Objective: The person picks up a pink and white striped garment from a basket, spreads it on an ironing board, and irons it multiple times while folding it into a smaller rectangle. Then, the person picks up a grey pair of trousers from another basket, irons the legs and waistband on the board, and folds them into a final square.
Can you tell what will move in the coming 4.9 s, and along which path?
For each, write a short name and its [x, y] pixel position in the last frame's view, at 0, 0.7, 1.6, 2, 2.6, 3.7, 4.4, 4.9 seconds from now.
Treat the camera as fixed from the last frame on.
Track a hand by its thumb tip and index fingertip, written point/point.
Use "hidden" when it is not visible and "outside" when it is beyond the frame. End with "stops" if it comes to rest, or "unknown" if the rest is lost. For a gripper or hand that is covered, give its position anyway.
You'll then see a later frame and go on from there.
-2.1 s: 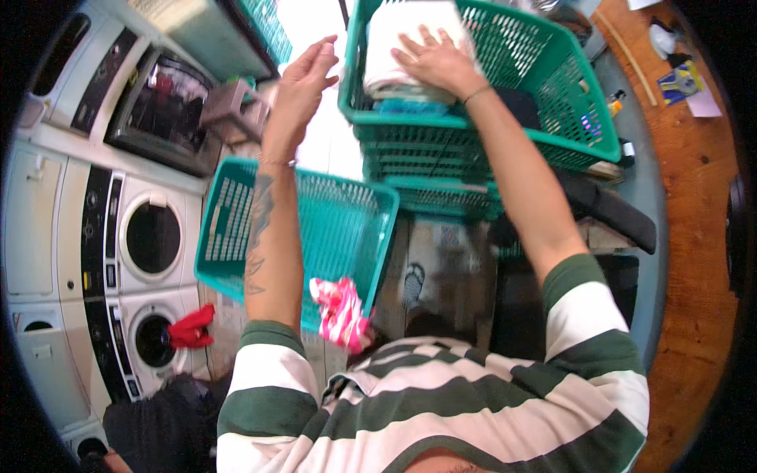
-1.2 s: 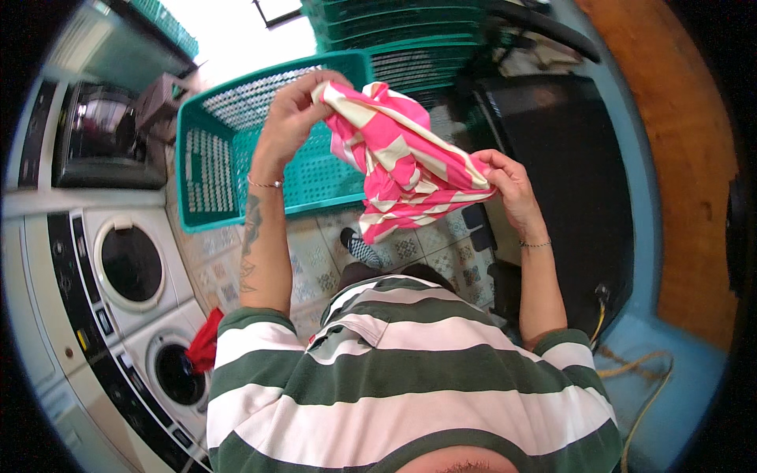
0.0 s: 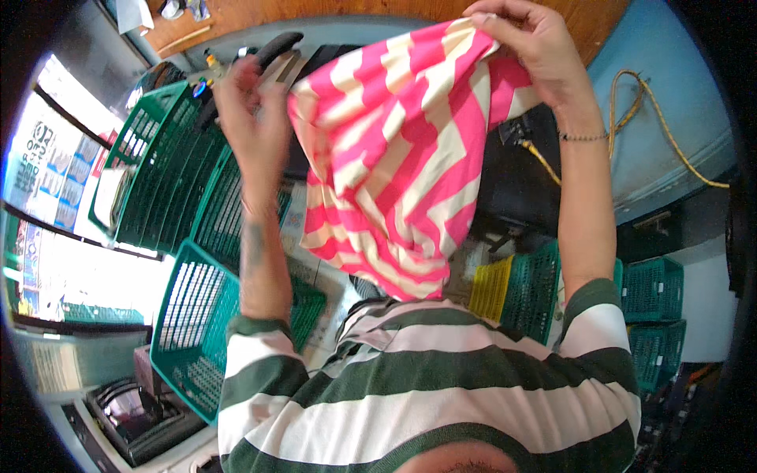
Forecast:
pink and white chevron cloth: [396, 160] [305, 26] [383, 47] [394, 108] [387, 151] [394, 143] [399, 149] [390, 146]
black steam iron with yellow hose: [513, 128] [513, 128] [513, 128] [513, 128] [513, 128] [513, 128] [478, 99] [431, 85]
left hand: [285, 82]/[255, 61] outside [291, 78]/[297, 73] [316, 156]/[318, 148] [305, 191]/[299, 198] [351, 95]/[343, 82] [433, 95]/[439, 85] [345, 93]/[345, 81]
right hand: [475, 13]/[467, 13] outside [481, 94]/[470, 84] [456, 175]/[457, 170] [461, 203]/[465, 207] [436, 97]/[445, 87] [481, 89]/[490, 102] [432, 74]/[444, 86]

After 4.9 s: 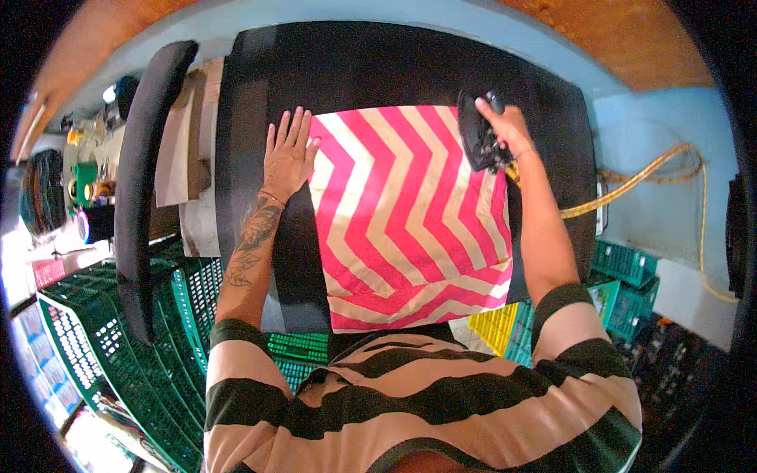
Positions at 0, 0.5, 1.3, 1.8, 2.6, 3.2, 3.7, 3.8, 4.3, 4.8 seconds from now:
pink and white chevron cloth: [412, 215] [412, 215] [412, 215] [412, 215] [412, 215] [412, 215] [412, 215] [412, 215] [403, 217] [410, 173]
black steam iron with yellow hose: [481, 130] [329, 131] [363, 234] [412, 141] [426, 209] [476, 193] [514, 227] [545, 213] [575, 197] [575, 197]
left hand: [318, 142]/[310, 114] [355, 295]/[350, 270] [325, 331]/[317, 330] [322, 165]/[309, 141] [346, 130]/[348, 105] [340, 130]/[343, 106] [330, 163]/[317, 134] [319, 193]/[305, 169] [311, 137]/[298, 130] [316, 30]/[308, 17]
right hand: [478, 101]/[496, 126] [306, 125]/[337, 108] [350, 255]/[365, 230] [389, 143]/[399, 123] [418, 204]/[435, 197] [473, 206]/[480, 191] [519, 235]/[521, 229] [552, 199]/[556, 207] [483, 131]/[487, 126] [516, 44]/[522, 38]

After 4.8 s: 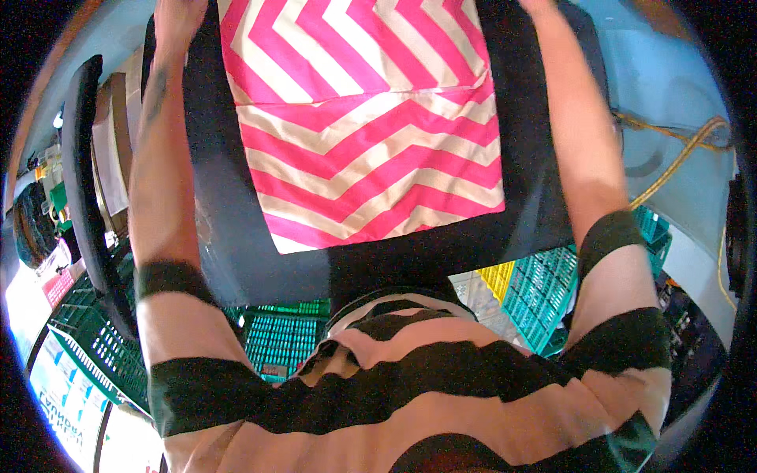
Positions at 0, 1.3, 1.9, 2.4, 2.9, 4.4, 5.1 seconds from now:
pink and white chevron cloth: [367, 112] [368, 122] [369, 125] [369, 125] [369, 125] [365, 120] [388, 203]
black steam iron with yellow hose: [584, 141] [584, 141] [553, 153] [471, 162] [363, 184] [564, 146] [574, 138]
left hand: outside [290, 265]/[276, 268] [461, 124]/[467, 94] [283, 191]/[268, 163] [259, 183]/[239, 158] [279, 270]/[268, 270] [322, 336]/[317, 331]
right hand: outside [493, 219]/[500, 217] [559, 150]/[569, 148] [460, 150]/[483, 141] [331, 183]/[357, 156] [575, 117]/[589, 121] [491, 291]/[497, 280]

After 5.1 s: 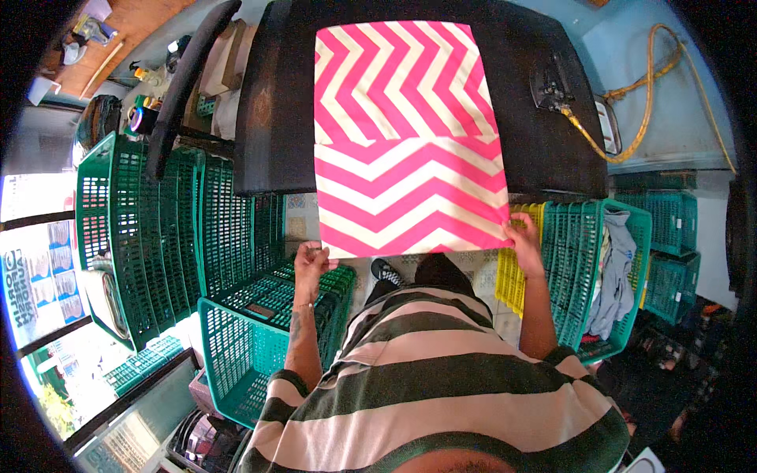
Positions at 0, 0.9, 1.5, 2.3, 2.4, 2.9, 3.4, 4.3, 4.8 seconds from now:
pink and white chevron cloth: [408, 140] [405, 118] stops
black steam iron with yellow hose: [550, 85] [550, 85] [550, 85] [549, 84] [552, 93] [397, 115] [353, 73] [405, 106] [521, 83]
left hand: [326, 250]/[322, 247] [314, 63]/[313, 68] [334, 67]/[326, 51] [345, 154]/[331, 130] [343, 161]/[327, 139] [362, 171]/[332, 154] [321, 181]/[299, 164] [339, 73]/[334, 56] [317, 80]/[308, 66]
right hand: [506, 222]/[511, 215] [487, 63]/[489, 70] [473, 65]/[481, 54] [545, 70]/[564, 71] [549, 59]/[569, 71] [386, 112]/[392, 103] [324, 74]/[343, 70] [382, 93]/[400, 94] [518, 53]/[531, 79]

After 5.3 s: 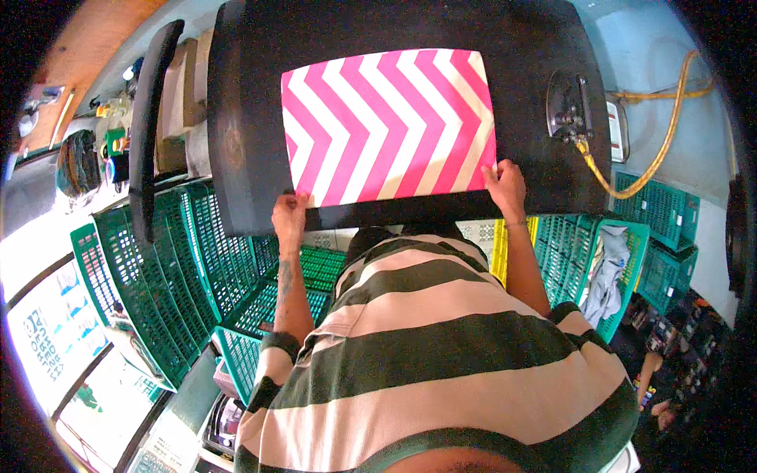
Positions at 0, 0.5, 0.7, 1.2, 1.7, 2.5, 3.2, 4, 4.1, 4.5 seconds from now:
pink and white chevron cloth: [390, 128] [393, 185] [392, 160] [393, 157] [392, 157] [382, 154] [344, 152] [333, 152] stops
black steam iron with yellow hose: [567, 106] [567, 106] [567, 106] [567, 106] [567, 106] [567, 106] [567, 106] [563, 107] [568, 108] [434, 124]
left hand: [305, 194]/[296, 203] [294, 241]/[286, 227] [277, 184]/[284, 175] [290, 133]/[279, 135] [340, 152]/[328, 127] [399, 145]/[392, 119] [301, 146]/[306, 137] [385, 164]/[363, 137] [390, 160]/[368, 133] [320, 185]/[294, 173]
right hand: [485, 162]/[500, 171] [499, 217]/[500, 202] [512, 156]/[498, 161] [488, 127]/[497, 136] [450, 142]/[455, 117] [435, 157]/[440, 124] [395, 117]/[392, 110] [555, 66]/[581, 64] [571, 72]/[587, 82] [423, 120]/[431, 105]

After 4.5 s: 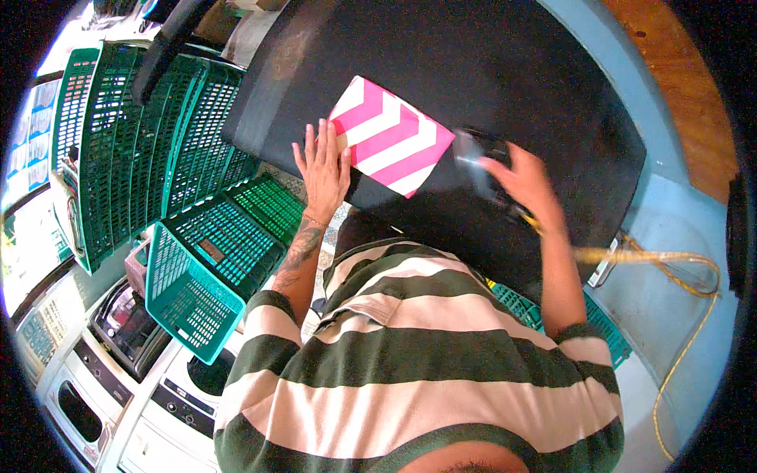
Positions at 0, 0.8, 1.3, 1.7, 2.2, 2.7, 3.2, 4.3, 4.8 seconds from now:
pink and white chevron cloth: [388, 135] [388, 135] [388, 135] [401, 124] [205, 123] [21, 217] [58, 191] stops
black steam iron with yellow hose: [488, 169] [341, 145] [429, 159] [530, 164] [491, 162] stops
empty teal laundry basket: [195, 296] [195, 296] [195, 296] [195, 296] [195, 296] [195, 296] [195, 296] [187, 290] [201, 265]
left hand: [351, 150]/[335, 122] [219, 169]/[214, 151] [367, 98]/[374, 75] [377, 97]/[362, 76] [176, 160]/[187, 146] [24, 249]/[30, 231] [104, 250]/[103, 243] [201, 335]/[196, 336] [206, 327]/[205, 324]
right hand: [486, 162]/[496, 152] [319, 135]/[346, 117] [427, 121]/[453, 135] [495, 152]/[508, 159] [239, 125]/[243, 102] unknown

